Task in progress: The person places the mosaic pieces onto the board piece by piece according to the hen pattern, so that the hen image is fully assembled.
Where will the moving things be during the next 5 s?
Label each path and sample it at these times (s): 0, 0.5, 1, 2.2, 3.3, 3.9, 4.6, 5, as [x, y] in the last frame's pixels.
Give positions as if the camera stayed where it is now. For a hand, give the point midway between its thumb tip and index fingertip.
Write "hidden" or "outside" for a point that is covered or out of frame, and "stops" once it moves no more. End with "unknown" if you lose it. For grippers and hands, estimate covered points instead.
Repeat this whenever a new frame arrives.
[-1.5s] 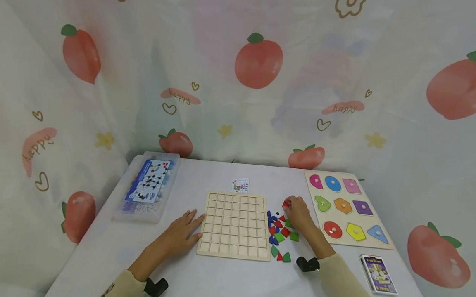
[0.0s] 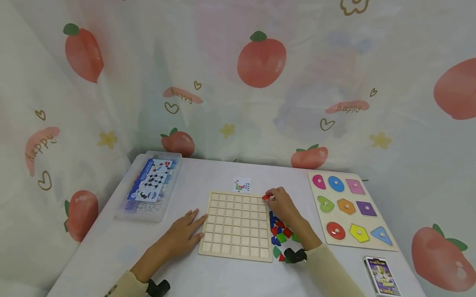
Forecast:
red quarter-circle tile: [266, 198] [229, 202] [222, 204] stops
white eye tile: [280, 214] [280, 214] [280, 214] [280, 214] [277, 208] [273, 206] [228, 210] [221, 210]
right hand: [274, 197] [237, 200] [230, 203] [286, 210] [284, 209] [280, 206] [236, 211] [230, 211]

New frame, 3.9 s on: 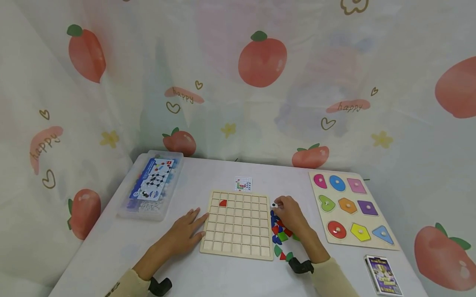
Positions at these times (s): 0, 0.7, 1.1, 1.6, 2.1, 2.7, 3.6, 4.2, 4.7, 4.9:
white eye tile: [274, 205] [229, 208] [222, 209] stops
red triangle tile: [285, 217] [285, 217] [285, 217] [285, 217] [285, 217] [285, 216] [285, 215] [273, 204] [228, 205] [217, 208]
right hand: [281, 205] [237, 209] [231, 210] [231, 208] [232, 209] [274, 206] [293, 215] [280, 204] [238, 206] [227, 207]

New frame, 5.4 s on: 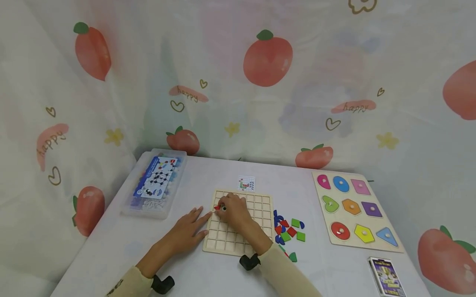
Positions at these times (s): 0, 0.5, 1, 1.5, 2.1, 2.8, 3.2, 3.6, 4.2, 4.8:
light green square tile: [295, 223] [295, 223] [295, 223] [295, 223] [296, 222] [290, 215] [282, 209] [250, 211] [227, 217] [223, 217]
right hand: [225, 207] [225, 208] [227, 208] [255, 202] [303, 222] [298, 215] [288, 209] [258, 210] [235, 217] [233, 219]

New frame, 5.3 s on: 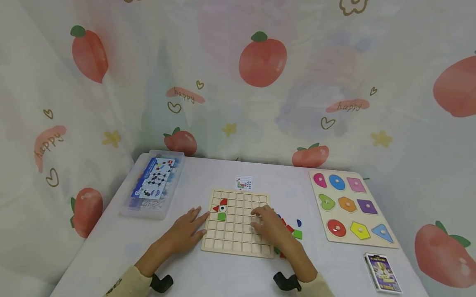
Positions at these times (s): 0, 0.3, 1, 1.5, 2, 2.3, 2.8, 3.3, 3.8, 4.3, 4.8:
light green square tile: [298, 234] [297, 234] [296, 236] [270, 222] [226, 224] [221, 226] stops
dark green quarter-circle tile: [290, 255] [290, 255] [290, 255] [290, 255] [290, 255] [290, 255] [290, 255] [292, 253] [294, 251] [295, 247] [277, 234]
right hand: [259, 219] [296, 231] [304, 235] [277, 222] [233, 224] [229, 225] [229, 227] [279, 242] [298, 252] [301, 249] [281, 236]

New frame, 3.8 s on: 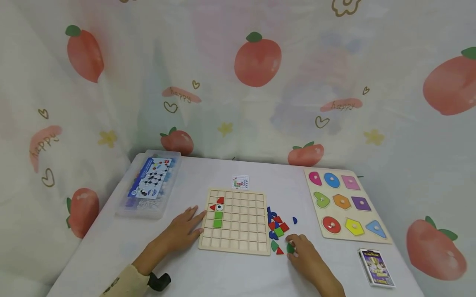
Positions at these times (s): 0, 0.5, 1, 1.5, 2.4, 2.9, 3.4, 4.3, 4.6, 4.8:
dark green quarter-circle tile: [290, 247] [291, 244] [273, 231] [220, 234] stops
right hand: [294, 249] [297, 246] [278, 233] [228, 234] [224, 232] [235, 230] [285, 229] [291, 237] [289, 235] [287, 230]

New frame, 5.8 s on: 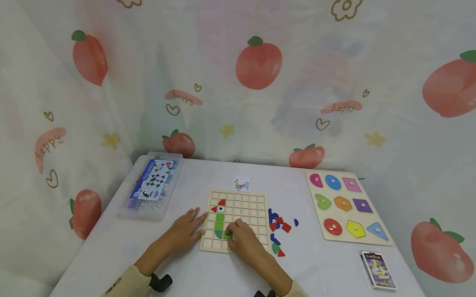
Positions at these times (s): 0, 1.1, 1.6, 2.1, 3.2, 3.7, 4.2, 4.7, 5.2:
dark green quarter-circle tile: [275, 248] [276, 247] [285, 242] [284, 243] [239, 237] stops
right hand: [235, 236] [281, 247] [291, 242] [291, 244] [245, 237] [243, 234] [241, 234] [268, 223] [286, 218]

